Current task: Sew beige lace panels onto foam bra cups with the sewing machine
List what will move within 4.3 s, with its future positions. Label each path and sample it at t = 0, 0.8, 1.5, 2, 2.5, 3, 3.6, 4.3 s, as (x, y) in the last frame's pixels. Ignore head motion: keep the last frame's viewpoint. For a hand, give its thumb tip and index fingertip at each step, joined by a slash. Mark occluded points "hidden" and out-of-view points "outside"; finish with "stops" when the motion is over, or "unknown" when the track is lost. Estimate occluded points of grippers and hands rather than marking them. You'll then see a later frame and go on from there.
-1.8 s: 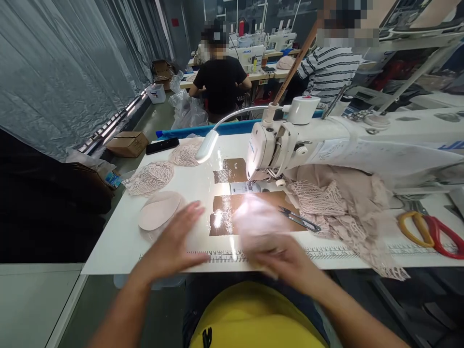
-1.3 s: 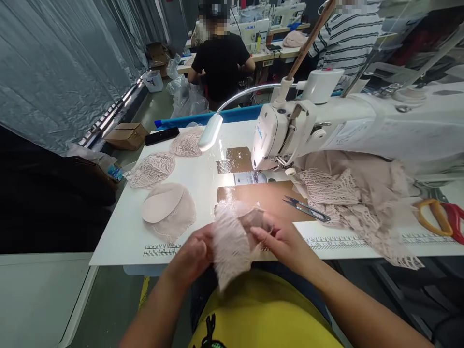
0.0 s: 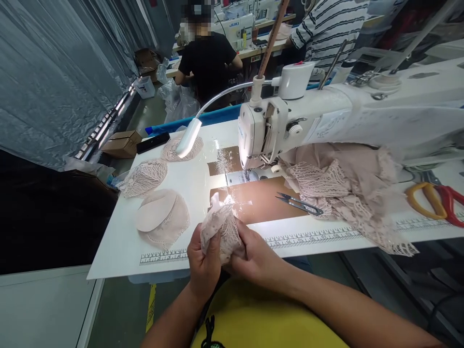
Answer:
beige lace-covered foam bra cup: (221, 230) (218, 257) (231, 238) (231, 256) (235, 248) (237, 246) (239, 242) (229, 196)
left hand: (213, 230)/(212, 217) (197, 237)/(205, 222) (238, 260)/(239, 243) (229, 261)/(230, 235) (232, 242)/(235, 240) (232, 231)/(235, 238) (220, 209)/(220, 218) (254, 199)/(248, 203)
right hand: (233, 249)/(223, 225) (238, 237)/(237, 244) (243, 221)/(248, 224) (238, 253)/(232, 254) (237, 229)/(244, 238) (238, 225)/(237, 228) (251, 208)/(250, 210) (261, 194)/(254, 197)

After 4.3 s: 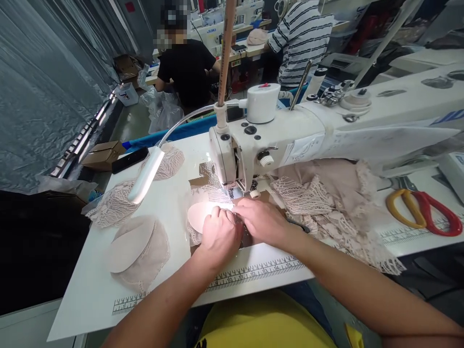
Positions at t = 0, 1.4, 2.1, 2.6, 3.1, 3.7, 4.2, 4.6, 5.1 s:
beige lace-covered foam bra cup: (212, 219) (208, 199) (227, 247) (228, 243) (216, 225) (208, 225) stops
left hand: (237, 221)/(232, 225) (218, 204)/(226, 193) (226, 230)/(231, 218) (229, 221)/(233, 204) (215, 213)/(229, 201) (225, 224)/(224, 227) (221, 223)/(221, 230) (224, 231)/(235, 228) (226, 232)/(237, 227)
right hand: (245, 215)/(238, 218) (246, 209)/(234, 205) (245, 214)/(230, 211) (245, 209)/(236, 207) (242, 209)/(238, 213) (252, 211)/(240, 212) (251, 228)/(239, 226) (258, 234)/(243, 232) (257, 233)/(243, 232)

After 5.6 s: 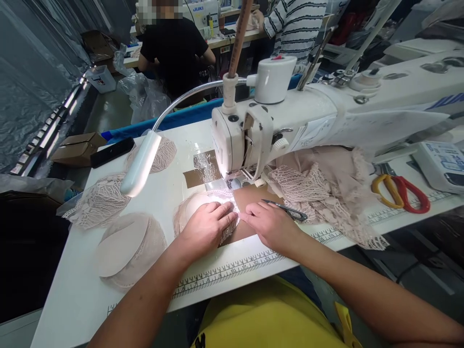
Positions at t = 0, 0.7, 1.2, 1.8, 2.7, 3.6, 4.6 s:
beige lace-covered foam bra cup: (207, 217) (207, 215) (207, 215) (200, 194) (196, 189) (215, 217) (213, 207)
left hand: (227, 222)/(238, 214) (217, 222)/(235, 205) (218, 220)/(232, 202) (214, 201)/(229, 190) (219, 193)/(230, 186) (222, 204)/(224, 202) (221, 204)/(232, 193)
right hand: (257, 221)/(242, 219) (257, 219)/(243, 219) (256, 218)/(243, 218) (245, 203)/(237, 202) (243, 198)/(232, 195) (246, 196)/(235, 194) (242, 200)/(233, 195)

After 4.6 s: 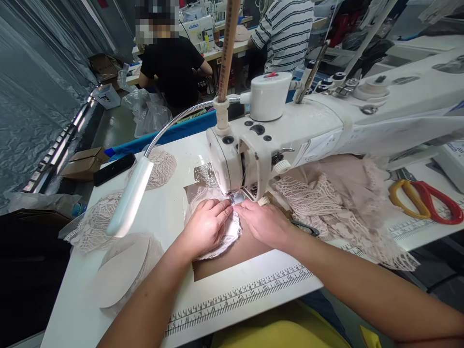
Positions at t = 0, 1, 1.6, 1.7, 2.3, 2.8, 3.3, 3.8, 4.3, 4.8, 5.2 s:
beige lace-covered foam bra cup: (215, 224) (207, 213) (206, 214) (205, 213) (203, 210) (201, 209) (200, 210) (196, 206) (192, 200) (182, 201) (182, 201)
beige foam bra cup with mesh and lace: (127, 270) (127, 270) (127, 270) (127, 270) (127, 270) (127, 270) (127, 270) (127, 270) (127, 270) (127, 270) (165, 294)
left hand: (224, 221)/(234, 208) (226, 217)/(232, 206) (228, 223)/(236, 213) (230, 223)/(236, 211) (231, 225)/(234, 210) (227, 222)/(231, 210) (233, 223)/(236, 217) (226, 215)/(231, 204) (209, 201)/(211, 192) (165, 222)/(159, 213) (142, 298)/(146, 289)
right hand: (246, 215)/(236, 210) (245, 213)/(234, 207) (247, 216)/(235, 211) (247, 215)/(235, 209) (247, 219)/(237, 218) (250, 212)/(238, 206) (250, 221)/(240, 221) (246, 215)/(234, 207) stops

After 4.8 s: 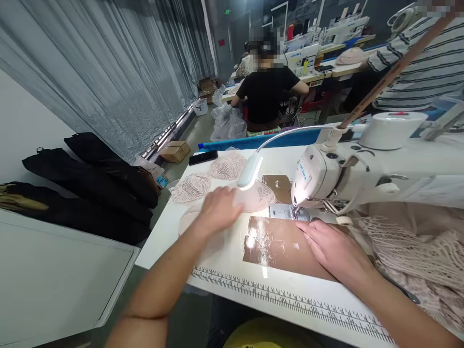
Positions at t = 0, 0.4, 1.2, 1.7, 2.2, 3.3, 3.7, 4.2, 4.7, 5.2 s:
beige foam bra cup with mesh and lace: (190, 221) (216, 256) (276, 255) (278, 256) (279, 262) (278, 256) (272, 248) (269, 241) (268, 240) (265, 234)
left hand: (239, 203)/(235, 196) (216, 242)/(214, 240) (289, 223)/(293, 219) (281, 217)/(288, 217) (292, 228)/(291, 222) (295, 235)/(297, 223) (289, 229)/(296, 217) (286, 226)/(297, 225) (290, 234)/(297, 229) (287, 230)/(299, 227)
right hand: (310, 234)/(297, 225) (311, 233)/(297, 224) (302, 236)/(297, 231) (305, 234)/(298, 230) (304, 235)/(297, 234) (306, 232)/(301, 233) (309, 230)/(303, 230) (316, 230)/(304, 227) (313, 234)/(303, 236) (317, 230)/(303, 226)

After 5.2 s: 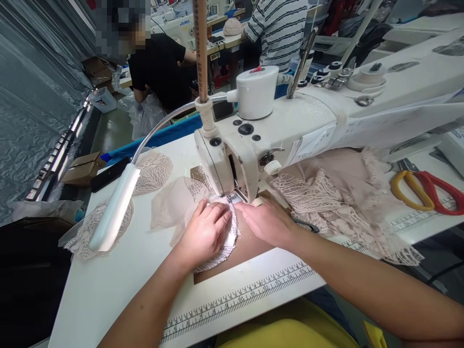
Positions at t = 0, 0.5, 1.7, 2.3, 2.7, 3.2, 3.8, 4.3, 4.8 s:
beige foam bra cup with mesh and lace: (211, 232) (211, 232) (210, 226) (205, 216) (203, 213) (205, 214) (205, 212) stops
left hand: (223, 225)/(233, 214) (225, 228)/(235, 215) (223, 220)/(233, 209) (223, 219)/(226, 203) (228, 231)/(233, 214) (226, 222)/(233, 210) (227, 224)/(230, 206) (228, 227)/(231, 210) (227, 226)/(231, 212)
right hand: (247, 210)/(236, 210) (243, 215)/(233, 213) (243, 213)/(234, 211) (244, 212)/(231, 208) (243, 214)/(231, 211) (242, 213)/(234, 211) (242, 217)/(234, 215) (246, 215)/(236, 212) (245, 225)/(237, 226)

